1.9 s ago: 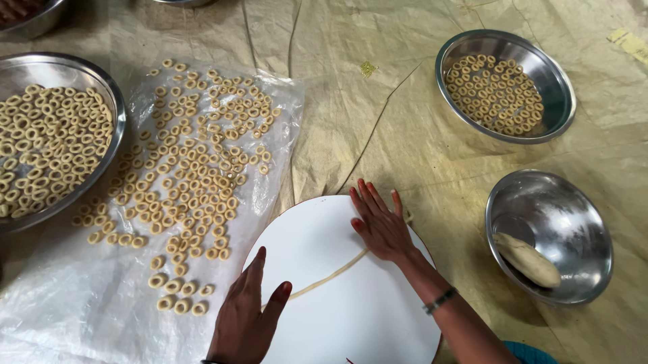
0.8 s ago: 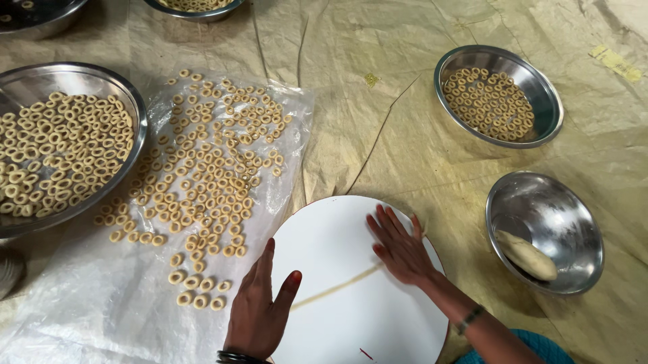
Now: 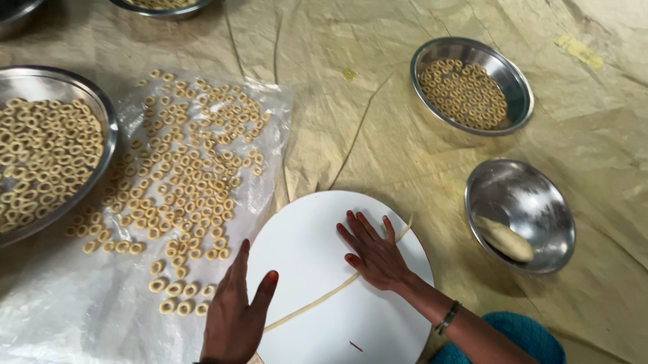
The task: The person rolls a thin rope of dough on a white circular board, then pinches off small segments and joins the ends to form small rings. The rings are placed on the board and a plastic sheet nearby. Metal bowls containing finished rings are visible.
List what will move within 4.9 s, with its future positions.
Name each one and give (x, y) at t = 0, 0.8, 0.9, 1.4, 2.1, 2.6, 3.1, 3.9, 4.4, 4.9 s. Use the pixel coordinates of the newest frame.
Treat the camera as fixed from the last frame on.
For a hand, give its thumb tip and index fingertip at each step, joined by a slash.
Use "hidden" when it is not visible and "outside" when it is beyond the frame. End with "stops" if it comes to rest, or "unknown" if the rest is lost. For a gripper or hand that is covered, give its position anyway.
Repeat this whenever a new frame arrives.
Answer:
thin dough rope: (342, 286) (352, 284) (351, 286) (343, 269) (338, 265) (339, 273) (344, 277) (339, 295) (339, 269) (342, 263)
left hand: (276, 273)/(242, 240) (277, 274)/(243, 244) (277, 276)/(243, 243) (276, 276)/(241, 242) (272, 278)/(237, 247) (273, 276)/(238, 245) (271, 276)/(236, 245) (268, 276)/(231, 247) (267, 279)/(231, 251) (253, 286)/(213, 250)
right hand: (344, 256)/(340, 227) (372, 240)/(368, 211) (371, 239)/(367, 212) (347, 229)/(343, 202) (329, 218)/(327, 191) (328, 247)/(326, 215) (368, 241)/(362, 214) (331, 276)/(325, 243) (334, 232)/(333, 202) (263, 289)/(255, 254)

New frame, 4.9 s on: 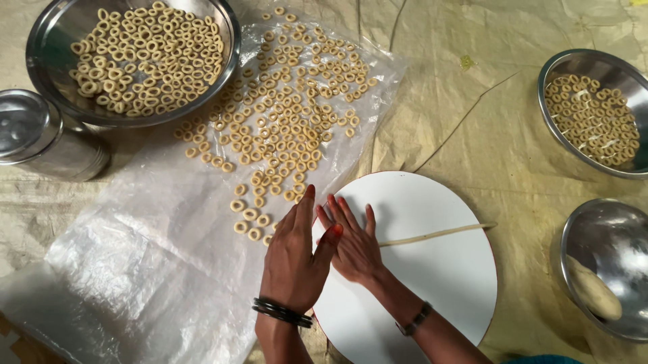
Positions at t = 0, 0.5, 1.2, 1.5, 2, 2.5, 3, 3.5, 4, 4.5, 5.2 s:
thin dough rope: (403, 241) (405, 249) (398, 266) (391, 240) (406, 257) (398, 233) (401, 251) (398, 245) (397, 233) (393, 251) (387, 256)
left hand: (337, 229)/(307, 184) (332, 227)/(301, 185) (332, 226)/(296, 188) (328, 229)/(295, 193) (328, 225)/(296, 190) (327, 228)/(297, 191) stops
right hand: (319, 239)/(321, 205) (320, 270)/(324, 232) (397, 241)/(402, 210) (386, 195)/(395, 167) (423, 230)/(426, 201) (420, 178)/(427, 152) (429, 207)/(434, 179) (390, 218)/(393, 187) (387, 189)/(394, 159) (390, 220)/(396, 189) (376, 227)/(382, 194)

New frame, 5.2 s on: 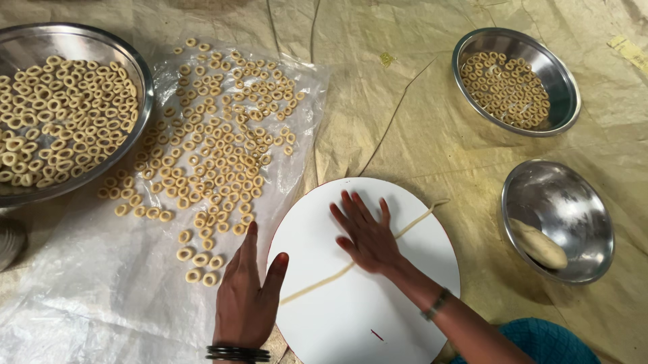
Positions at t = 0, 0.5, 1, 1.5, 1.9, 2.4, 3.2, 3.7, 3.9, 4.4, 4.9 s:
thin dough rope: (351, 266) (361, 261) (343, 265) (363, 247) (372, 246) (375, 249) (416, 221) (406, 224) (405, 226) (408, 219) (417, 213)
small dough ring: hidden hidden hidden hidden hidden hidden hidden hidden hidden (369, 231) (360, 215)
left hand: (285, 253)/(246, 225) (281, 256)/(244, 226) (279, 255)/(241, 224) (287, 256)/(248, 224) (282, 251)/(246, 221) (297, 252)/(282, 233) (365, 245)/(363, 247) (345, 250)/(348, 258) (344, 253)/(347, 255) (359, 241)/(363, 234) (359, 230)/(365, 221)
right hand: (336, 239)/(335, 206) (366, 230)/(365, 200) (322, 233)/(318, 202) (295, 244)/(295, 211) (326, 264)/(322, 246) (329, 271)/(325, 265) (388, 243)/(375, 235) (378, 240)/(366, 239) (374, 241)/(363, 238) (372, 237)/(365, 229) (369, 225)/(361, 221)

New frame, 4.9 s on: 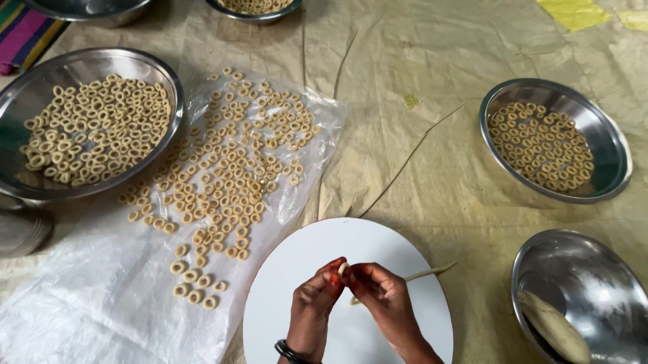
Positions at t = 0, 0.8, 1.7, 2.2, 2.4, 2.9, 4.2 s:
thin dough rope: (405, 279) (401, 281) (393, 287) (400, 284) (395, 286) (378, 294) (375, 293)
small dough ring: (343, 268) (341, 268) (336, 288) (318, 277) (320, 263) (305, 268) (296, 266)
left hand: (337, 284)/(347, 275) (339, 280)/(345, 270) (327, 294)/(337, 288) (315, 286)/(316, 277) (319, 274)/(327, 266) (307, 274)/(315, 269) (303, 277)/(303, 259)
right hand: (350, 281)/(345, 274) (348, 286)/(339, 284) (340, 303)/(336, 304) (349, 291)/(344, 298) (345, 291)/(337, 295) (327, 300)/(321, 301) (327, 302)/(322, 292)

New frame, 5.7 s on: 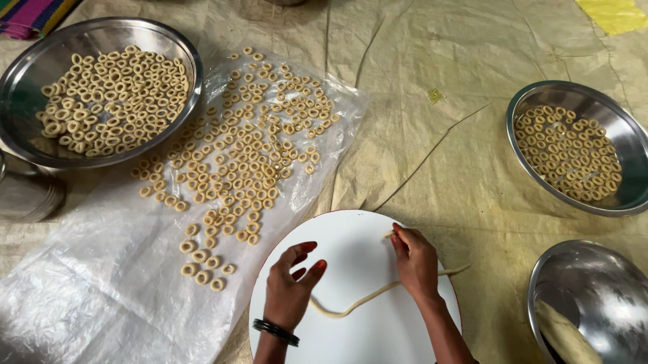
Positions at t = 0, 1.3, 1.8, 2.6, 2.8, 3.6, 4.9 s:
thin dough rope: (373, 294) (407, 277) (408, 278) (406, 277) (408, 275) (413, 275) (393, 280)
small dough ring: hidden hidden (341, 261) (343, 260) (345, 261) (334, 255) (315, 242)
left hand: (323, 263)/(314, 246) (325, 285)/(328, 284) (330, 269)/(340, 265) (339, 268)/(342, 257) (339, 272)/(345, 257) (332, 267)/(330, 258) (315, 262)/(318, 244)
right hand: (394, 235)/(394, 223) (343, 279)/(346, 285) (346, 272)/(341, 266) (344, 279)/(341, 278) (348, 280)/(343, 280) (351, 274)/(347, 276) (330, 289)/(327, 277)

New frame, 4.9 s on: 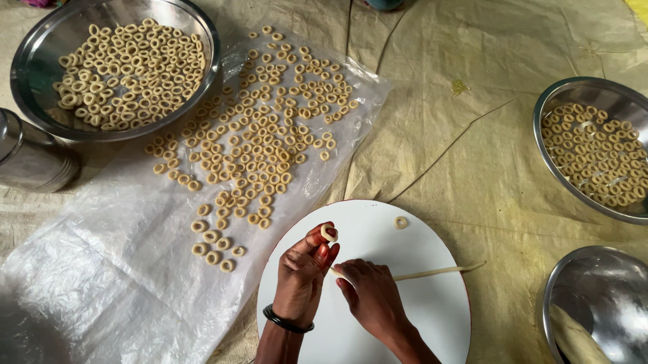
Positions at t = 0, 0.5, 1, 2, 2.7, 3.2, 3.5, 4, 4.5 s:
thin dough rope: (405, 277) (405, 277) (404, 276) (399, 275) (399, 275) (419, 270) (433, 266) (438, 267) (413, 271)
small dough ring: (329, 233) (331, 234) (326, 238) (374, 248) (397, 237) (413, 230) stops
left hand: (327, 253)/(331, 235) (321, 267)/(331, 242) (329, 260)/(330, 241) (349, 251)/(352, 243) (333, 248)/(338, 240) (335, 250)/(339, 241) (358, 275)/(360, 269) stops
right hand: (340, 281)/(337, 269) (341, 281)/(337, 268) (342, 280)/(337, 268) (385, 252)/(380, 244) (410, 242)/(408, 231) (361, 281)/(365, 277) (370, 272)/(375, 272) (374, 267)/(373, 262) (428, 254)/(422, 242)

